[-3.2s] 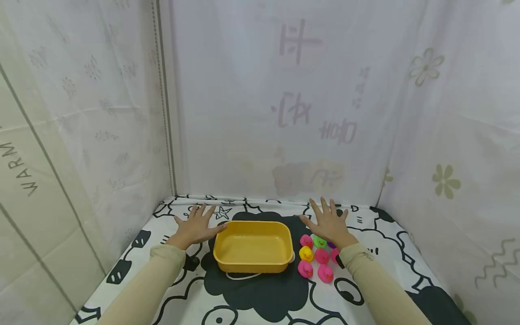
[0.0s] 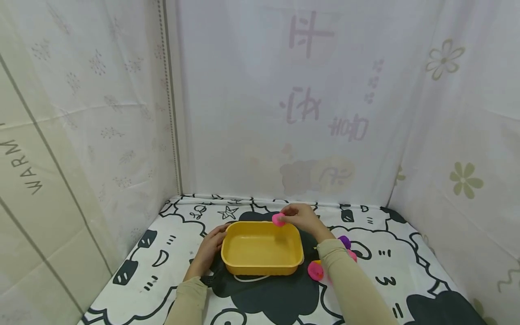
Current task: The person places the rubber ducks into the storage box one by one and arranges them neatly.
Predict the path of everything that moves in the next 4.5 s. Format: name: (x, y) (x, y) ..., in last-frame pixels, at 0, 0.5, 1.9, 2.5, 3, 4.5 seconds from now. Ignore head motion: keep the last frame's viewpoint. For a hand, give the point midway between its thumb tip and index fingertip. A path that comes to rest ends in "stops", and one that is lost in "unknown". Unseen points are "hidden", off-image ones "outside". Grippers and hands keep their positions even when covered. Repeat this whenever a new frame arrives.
pink rubber duck: (278, 220) (261, 227) (238, 242) stops
right hand: (273, 218) (255, 225) (227, 240) (255, 224) (304, 228) (325, 244)

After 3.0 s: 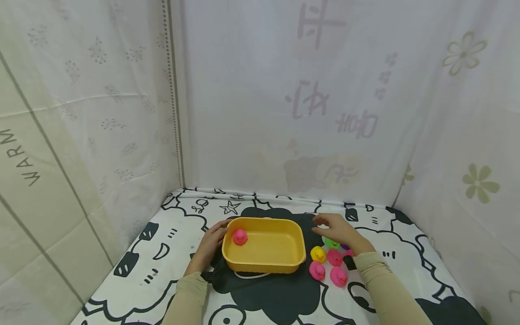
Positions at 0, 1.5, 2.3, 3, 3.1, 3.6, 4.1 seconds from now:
green rubber duck: (331, 243) (332, 242) (331, 243) (326, 236) (325, 233) (315, 223) (297, 216)
right hand: (307, 227) (327, 244) (326, 244) (321, 233) (320, 232) (310, 222) (291, 215)

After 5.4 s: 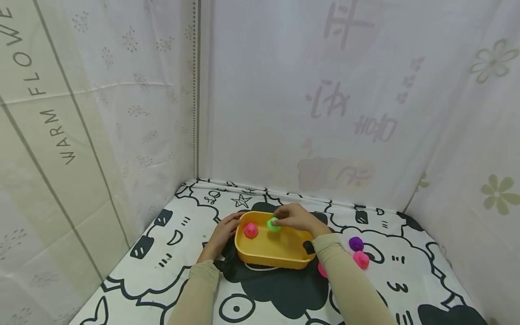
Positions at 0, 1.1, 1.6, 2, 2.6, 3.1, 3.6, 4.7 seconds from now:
green rubber duck: (274, 225) (265, 233) stops
right hand: (266, 223) (257, 232) (257, 232) (255, 228) (261, 224) (276, 222) (321, 220) (351, 241)

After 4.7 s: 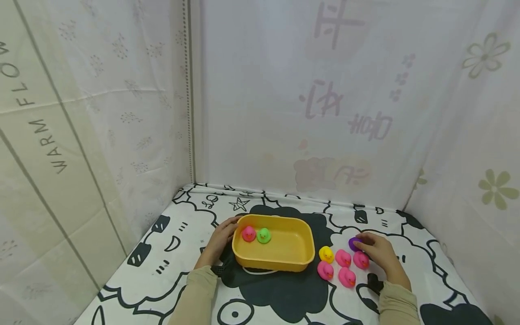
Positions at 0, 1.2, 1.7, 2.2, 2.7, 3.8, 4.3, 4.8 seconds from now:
purple rubber duck: (355, 244) (353, 240) (350, 236) (341, 230) (325, 214) (285, 220) (280, 228) (279, 233)
right hand: (350, 242) (350, 239) (345, 234) (336, 228) (321, 213) (277, 220) (272, 227) (270, 231)

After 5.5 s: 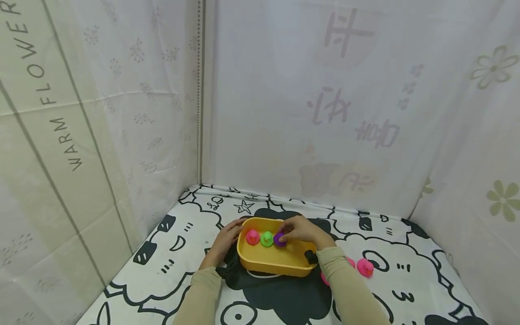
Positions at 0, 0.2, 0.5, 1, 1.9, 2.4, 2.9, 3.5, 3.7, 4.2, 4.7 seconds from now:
right hand: (272, 238) (272, 240) (272, 240) (274, 241) (279, 232) (297, 232) (327, 242) (363, 251) (364, 258) (359, 264) (361, 264)

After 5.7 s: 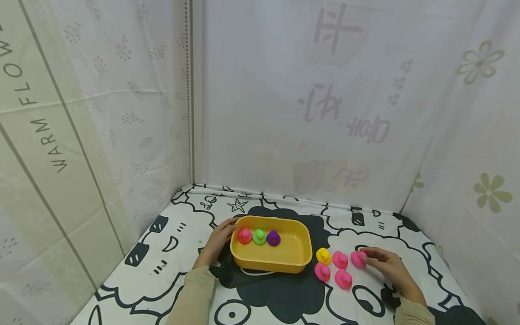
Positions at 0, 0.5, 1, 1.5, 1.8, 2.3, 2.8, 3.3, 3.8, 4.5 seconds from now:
pink rubber duck: (359, 259) (358, 258) (354, 252) (341, 243) (331, 235) (316, 233) (299, 234) (290, 236) stops
right hand: (356, 255) (355, 253) (350, 248) (337, 241) (327, 234) (310, 231) (292, 232) (283, 235) (279, 236) (280, 239)

